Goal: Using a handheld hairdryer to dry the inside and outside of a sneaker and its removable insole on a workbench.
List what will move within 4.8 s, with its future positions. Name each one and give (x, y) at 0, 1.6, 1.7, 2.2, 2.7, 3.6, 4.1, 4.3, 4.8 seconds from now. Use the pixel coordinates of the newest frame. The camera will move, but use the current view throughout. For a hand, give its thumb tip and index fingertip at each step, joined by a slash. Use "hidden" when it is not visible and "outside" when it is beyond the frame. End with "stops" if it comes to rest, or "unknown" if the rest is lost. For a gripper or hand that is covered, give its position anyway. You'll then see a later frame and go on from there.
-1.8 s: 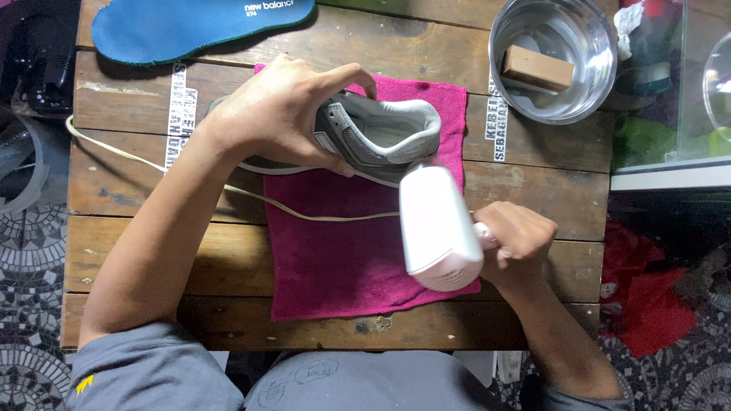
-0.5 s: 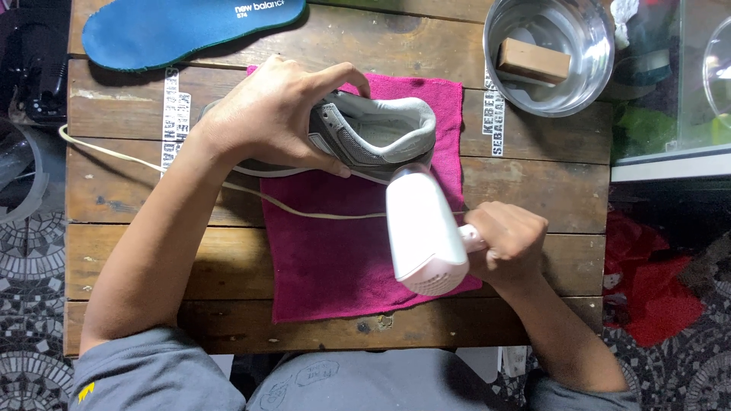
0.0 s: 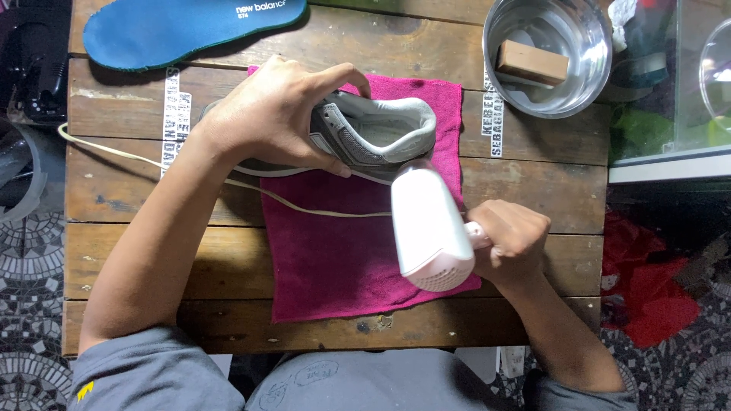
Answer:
pale pink hairdryer: (434, 228) (414, 228) (416, 229) (413, 231) (422, 226) (446, 209) (457, 190) (477, 151) (587, 125)
grey sneaker: (327, 137) hidden (436, 25) (405, 43) stops
blue New Balance insole: (190, 26) (190, 26) (190, 26) (190, 26) (190, 26) (213, 26) (98, 15) (240, 78) (435, 298)
right hand: (464, 229)/(472, 232) (444, 225)/(466, 227) (449, 224)/(468, 228) (445, 236)/(469, 240) (460, 227)/(479, 242) (468, 219)/(496, 234) (469, 204)/(512, 226) (477, 175)/(507, 190) (587, 146)/(593, 162)

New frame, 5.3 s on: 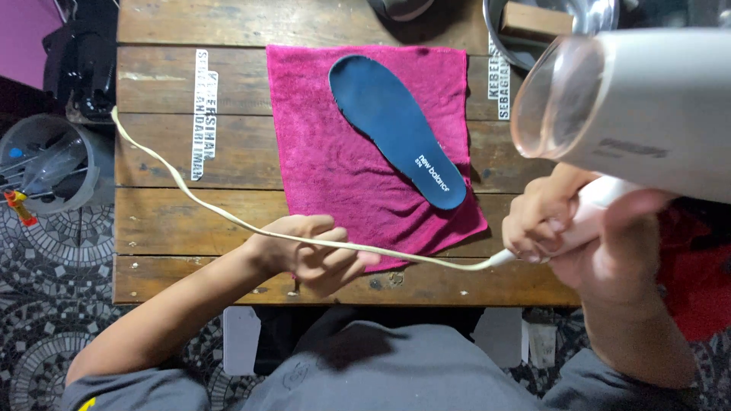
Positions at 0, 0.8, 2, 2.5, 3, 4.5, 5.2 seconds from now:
pale pink hairdryer: (634, 114) (440, 110) (426, 154) (423, 164) (426, 164) (421, 159) (422, 150)
left hand: (372, 254)/(359, 258) (356, 115)/(351, 69) (295, 67)/(286, 68) (331, 103)/(330, 63) (363, 199)/(407, 90) (330, 177)/(341, 136) (337, 189)/(344, 139)
right hand: (626, 207)/(560, 226) (440, 160)/(457, 178) (441, 193)/(450, 201) (438, 202)/(447, 204) (441, 201)/(447, 205) (436, 196)/(448, 206) (437, 191)/(450, 201)

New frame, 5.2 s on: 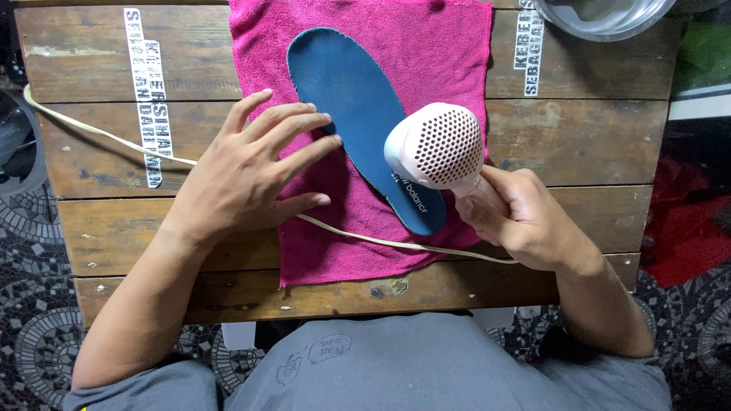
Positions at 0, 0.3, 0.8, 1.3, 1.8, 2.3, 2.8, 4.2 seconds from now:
pale pink hairdryer: (437, 151) (437, 152) (425, 161) (425, 169) (433, 183) (442, 188) (446, 192) (447, 209)
left hand: (333, 201)/(338, 139) (343, 237)/(363, 168) (344, 234)/(362, 170) (343, 232)/(362, 170) (341, 248)/(361, 169) (341, 251)/(360, 168) (341, 251)/(359, 166) (339, 252)/(354, 166)
right hand: (456, 206)/(469, 212) (455, 211)/(468, 217) (444, 214)/(439, 209) (444, 221)/(451, 225) (456, 231)/(464, 232) (467, 236)/(485, 237) (475, 238)/(480, 237) (482, 249)/(508, 250)

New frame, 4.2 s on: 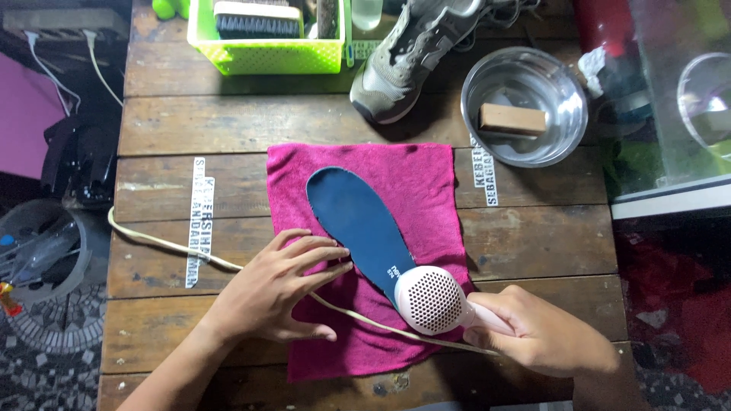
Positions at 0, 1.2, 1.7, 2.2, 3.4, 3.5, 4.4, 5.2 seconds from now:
pale pink hairdryer: (434, 301) (394, 256) (378, 238) (362, 222) (356, 210) (356, 209) (352, 204) (346, 200)
left hand: (342, 341)/(353, 266) (332, 303)/(333, 270) (331, 298)/(331, 268) (319, 278)/(320, 230) (318, 273)/(319, 228) stops
right hand: (468, 336)/(492, 337) (425, 301)/(456, 308) (406, 277)/(438, 288) (389, 261)/(419, 274) (383, 247)/(411, 261) (384, 247)/(411, 260) (378, 245)/(402, 256) (370, 240)/(399, 247)

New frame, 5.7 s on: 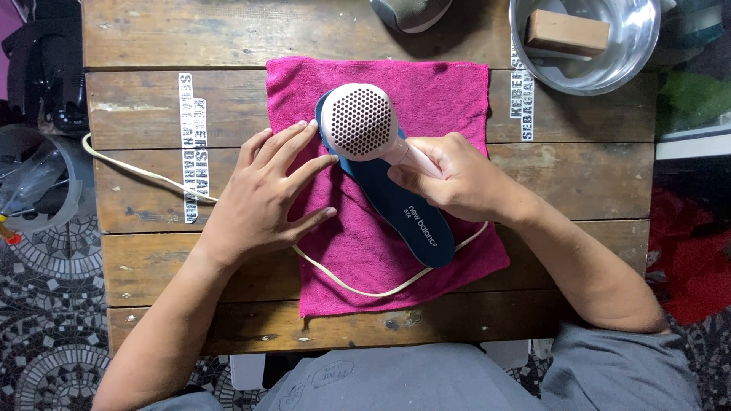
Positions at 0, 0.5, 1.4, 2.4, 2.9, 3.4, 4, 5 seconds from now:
pale pink hairdryer: (363, 126) (360, 123) (355, 117) (352, 127) (349, 122) (341, 111) (331, 94) (354, 113)
left hand: (338, 211)/(338, 155) (337, 209)/(338, 155) (338, 209)/(337, 154) (326, 201)/(330, 158) (327, 199)/(330, 158) (328, 199)/(330, 159) (327, 199)/(329, 158) (328, 204)/(331, 159)
right hand: (391, 175)/(421, 184) (387, 173)/(420, 180) (383, 168)/(415, 175) (382, 176)/(413, 184) (379, 174)/(410, 180) (372, 163)/(406, 170) (362, 150)/(394, 160) (388, 170)/(403, 183)

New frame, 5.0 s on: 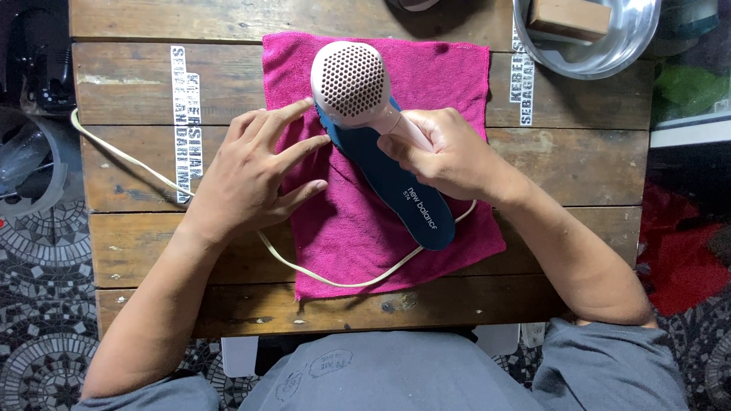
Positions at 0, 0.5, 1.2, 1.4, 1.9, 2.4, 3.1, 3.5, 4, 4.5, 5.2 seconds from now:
pale pink hairdryer: (354, 88) (363, 96) (376, 107) (379, 111) (383, 115) (391, 124) (400, 133) (408, 145) (414, 150) (420, 158) (420, 166)
left hand: (326, 184)/(330, 136) (325, 185)/(329, 138) (325, 187)/(317, 136) (325, 187)/(319, 134) (325, 187)/(323, 127) (329, 191)/(335, 130) (337, 196)/(342, 133) (351, 200)/(349, 131) (353, 190)/(346, 130) (343, 163)/(344, 102) (325, 180)/(331, 112)
right hand: (388, 149)/(403, 161) (394, 157)/(412, 168) (403, 167)/(418, 178) (403, 169)/(427, 177) (413, 177)/(425, 186) (413, 183)/(437, 191) (421, 192)/(445, 200) (429, 201)/(454, 210) (432, 206)/(463, 216) (436, 211)/(463, 223) (435, 214)/(463, 225)

